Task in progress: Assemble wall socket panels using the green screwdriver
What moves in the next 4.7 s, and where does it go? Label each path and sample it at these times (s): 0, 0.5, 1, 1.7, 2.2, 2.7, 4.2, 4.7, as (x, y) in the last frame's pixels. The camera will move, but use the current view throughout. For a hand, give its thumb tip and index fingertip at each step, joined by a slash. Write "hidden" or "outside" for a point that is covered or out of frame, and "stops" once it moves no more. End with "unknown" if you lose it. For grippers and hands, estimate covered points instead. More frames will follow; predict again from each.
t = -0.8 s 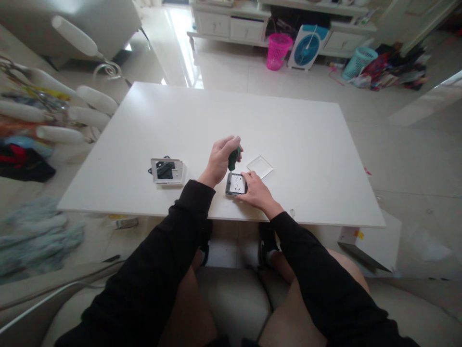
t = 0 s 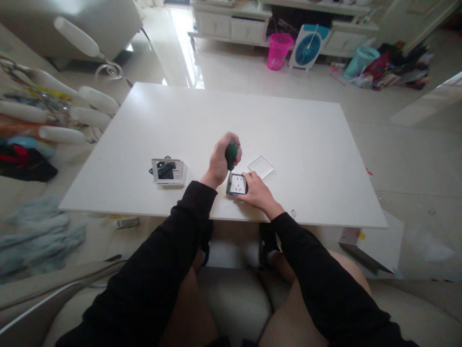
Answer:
left hand: (232, 127)/(238, 148) (232, 128)/(241, 147) (234, 128)/(240, 145) (242, 133)/(241, 150) (235, 128)/(238, 146) stops

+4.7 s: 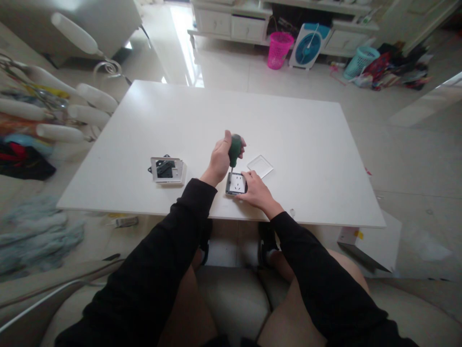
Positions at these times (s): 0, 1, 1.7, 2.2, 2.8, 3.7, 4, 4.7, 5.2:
left hand: (234, 125)/(240, 144) (242, 131)/(238, 147) (235, 127)/(241, 148) (231, 125)/(237, 152) (227, 126)/(239, 154) (222, 123)/(242, 151) (229, 125)/(243, 155) (235, 126)/(247, 153) (229, 123)/(245, 151)

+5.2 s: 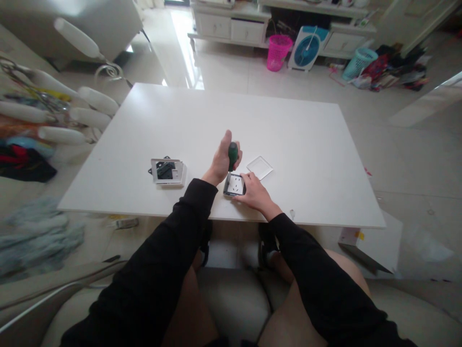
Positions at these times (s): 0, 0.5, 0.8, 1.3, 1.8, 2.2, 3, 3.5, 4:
green screwdriver: (232, 161) (230, 162) (218, 152) (219, 171) (220, 172) hidden hidden hidden (214, 175)
white socket cover frame: (260, 169) (260, 169) (260, 169) (260, 169) (263, 162) (255, 161) (246, 158) (245, 178) (243, 185)
left hand: (229, 124)/(244, 152) (229, 128)/(248, 151) (221, 133)/(221, 131) (218, 175)/(218, 170) (218, 177)/(218, 168) (227, 166)/(229, 158) (255, 167)/(248, 152) (241, 193)/(246, 171) (235, 198)/(240, 180)
right hand: (233, 197)/(238, 177) (233, 198)/(238, 177) (237, 199)/(240, 176) (257, 188)/(255, 182) (263, 175)/(259, 169) (266, 167)/(268, 163) (244, 170)/(251, 161) (254, 185)/(248, 166) (245, 198)/(239, 177)

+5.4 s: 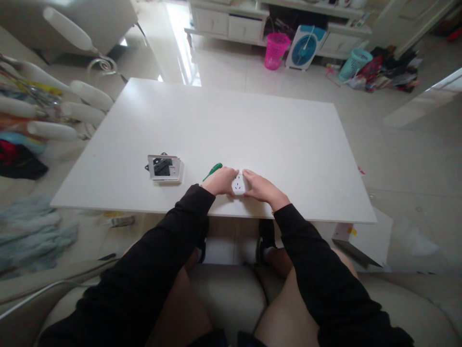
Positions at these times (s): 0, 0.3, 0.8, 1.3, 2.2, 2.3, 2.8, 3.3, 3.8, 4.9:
white wall socket unit: (239, 184) (238, 185) (239, 175) (245, 175) (242, 168) (243, 168) (238, 168) (243, 160) (249, 165) (240, 155)
white socket cover frame: (239, 183) (238, 184) (239, 174) (245, 174) (242, 167) (242, 167) (238, 162) (245, 165) (255, 167) (274, 163)
left hand: (234, 196)/(236, 180) (235, 198)/(237, 180) (242, 166)/(241, 163) (252, 162)/(248, 162) (247, 157)/(244, 155) (248, 158)/(245, 156) (234, 158)/(249, 154) (242, 162)/(253, 148) (245, 157)/(249, 157) (232, 141)/(241, 145)
right hand: (243, 195)/(237, 175) (243, 195)/(237, 176) (244, 189)/(243, 168) (250, 162)/(249, 165) (239, 183)/(247, 155) (240, 182)/(248, 155) (239, 181)/(249, 164) (248, 165)/(260, 158) (261, 154)/(265, 159) (276, 150)/(278, 158)

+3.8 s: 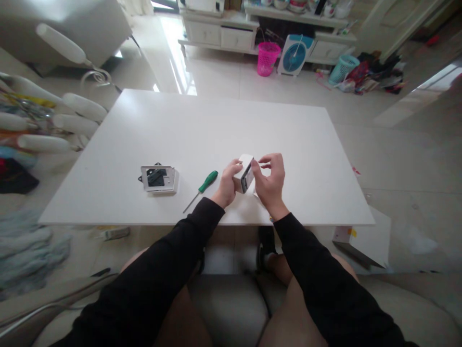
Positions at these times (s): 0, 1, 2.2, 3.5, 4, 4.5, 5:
white wall socket unit: (243, 173) (234, 162) (242, 175) (247, 177) stops
white socket cover frame: (250, 174) (268, 169) (245, 177) stops
left hand: (239, 165)/(243, 165) (226, 150)/(234, 152) (238, 158)/(244, 169) (248, 170)/(246, 166) (248, 167)/(244, 165) (247, 164)/(244, 166) (245, 160)/(243, 162)
right hand: (255, 162)/(259, 167) (270, 157)/(272, 163) (245, 183)/(236, 183) (242, 196)/(249, 164) (242, 194)/(249, 163) (241, 194)/(248, 162) (257, 162)/(256, 162)

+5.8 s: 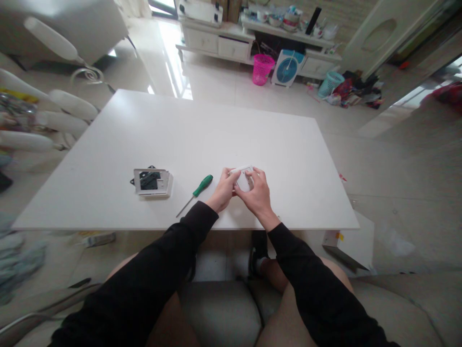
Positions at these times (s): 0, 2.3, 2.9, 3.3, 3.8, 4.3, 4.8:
white wall socket unit: (243, 179) (299, 167) stops
white socket cover frame: (243, 178) (302, 165) stops
white socket cover frame: (151, 181) (184, 165) (230, 192) (226, 192) (234, 179) (266, 184) (263, 184)
white socket back box: (154, 189) hidden (231, 195) stops
black socket module: (149, 180) hidden (227, 187) (222, 186) (221, 185) (225, 182) (225, 183)
left hand: (241, 171)/(236, 174) (209, 156)/(203, 145) (224, 188)/(222, 178) (213, 187)/(220, 183) (221, 175)/(224, 167) (222, 188)/(224, 177) (221, 187)/(225, 177)
right hand: (234, 186)/(242, 173) (218, 182)/(226, 149) (237, 202)/(238, 176) (240, 201)/(238, 179) (240, 174)/(242, 175) (271, 181)/(274, 176) (234, 191)/(231, 179)

